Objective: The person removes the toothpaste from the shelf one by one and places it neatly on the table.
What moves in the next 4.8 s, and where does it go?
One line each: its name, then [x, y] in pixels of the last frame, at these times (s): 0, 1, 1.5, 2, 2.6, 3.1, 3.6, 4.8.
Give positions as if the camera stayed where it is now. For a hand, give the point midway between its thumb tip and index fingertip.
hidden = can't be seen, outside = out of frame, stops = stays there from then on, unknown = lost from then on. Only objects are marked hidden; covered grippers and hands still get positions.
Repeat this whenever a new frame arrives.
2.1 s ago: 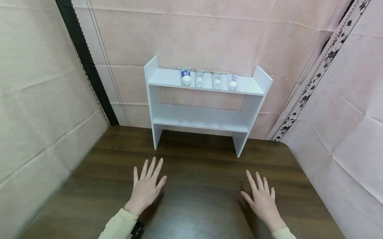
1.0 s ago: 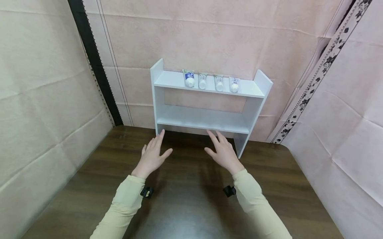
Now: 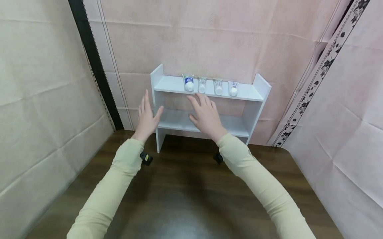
blue and green Crest toothpaste tube: [189, 82] [188, 81] [188, 85] [183, 87] [183, 97] [184, 110] [184, 134] [183, 176]
left hand: [153, 98] [158, 77] stops
right hand: [187, 105] [182, 92] [174, 92] [175, 94] [180, 107] [181, 122] [184, 142] [178, 186]

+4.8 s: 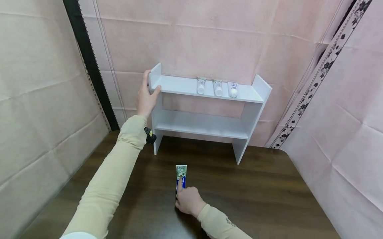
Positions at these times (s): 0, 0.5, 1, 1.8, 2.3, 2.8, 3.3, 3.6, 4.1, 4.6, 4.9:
slim white and green toothpaste tube: [201, 85] [201, 85] [201, 85] [201, 85] [201, 86] [197, 87] [197, 90] [197, 92] [199, 97] [203, 108] [206, 121]
right hand: [176, 190] [175, 194] [176, 191] [201, 95] [199, 93] [200, 89] [200, 93] [200, 97] [201, 104] [205, 115] [209, 128]

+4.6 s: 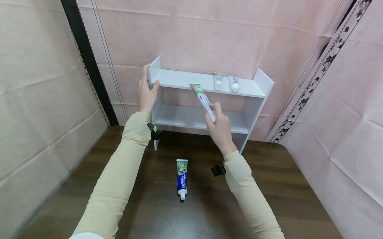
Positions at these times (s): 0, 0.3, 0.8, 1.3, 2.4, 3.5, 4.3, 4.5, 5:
slim white and green toothpaste tube: [204, 102] [208, 116] [207, 138] [210, 158] [203, 173] [203, 176] stops
right hand: [206, 110] [210, 123] [209, 139] [210, 158] [201, 180] [202, 178] [213, 109] [211, 95] [211, 88]

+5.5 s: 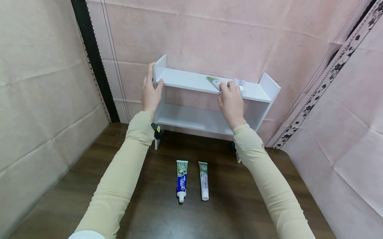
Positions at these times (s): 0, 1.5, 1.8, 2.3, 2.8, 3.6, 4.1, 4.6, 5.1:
slim white and green toothpaste tube: [217, 84] [224, 97] [225, 108] [230, 132] [230, 160] [223, 176] [221, 177] [221, 179] [222, 181]
right hand: [219, 91] [223, 106] [225, 117] [232, 137] [234, 160] [224, 178] [219, 182] [218, 183] [230, 155]

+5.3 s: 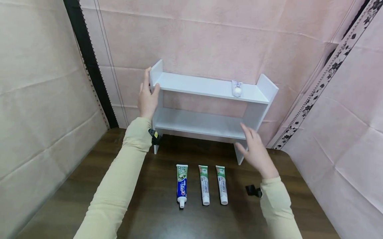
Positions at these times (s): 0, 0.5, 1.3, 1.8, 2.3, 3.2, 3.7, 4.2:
white toothpaste tube with blue lettering: [237, 88] [237, 88] [236, 88] [236, 91] [239, 101] [239, 154] [242, 177] [241, 185]
right hand: [237, 133] [233, 92] [230, 94] [232, 100] [234, 112] [241, 157] [242, 179] [238, 191]

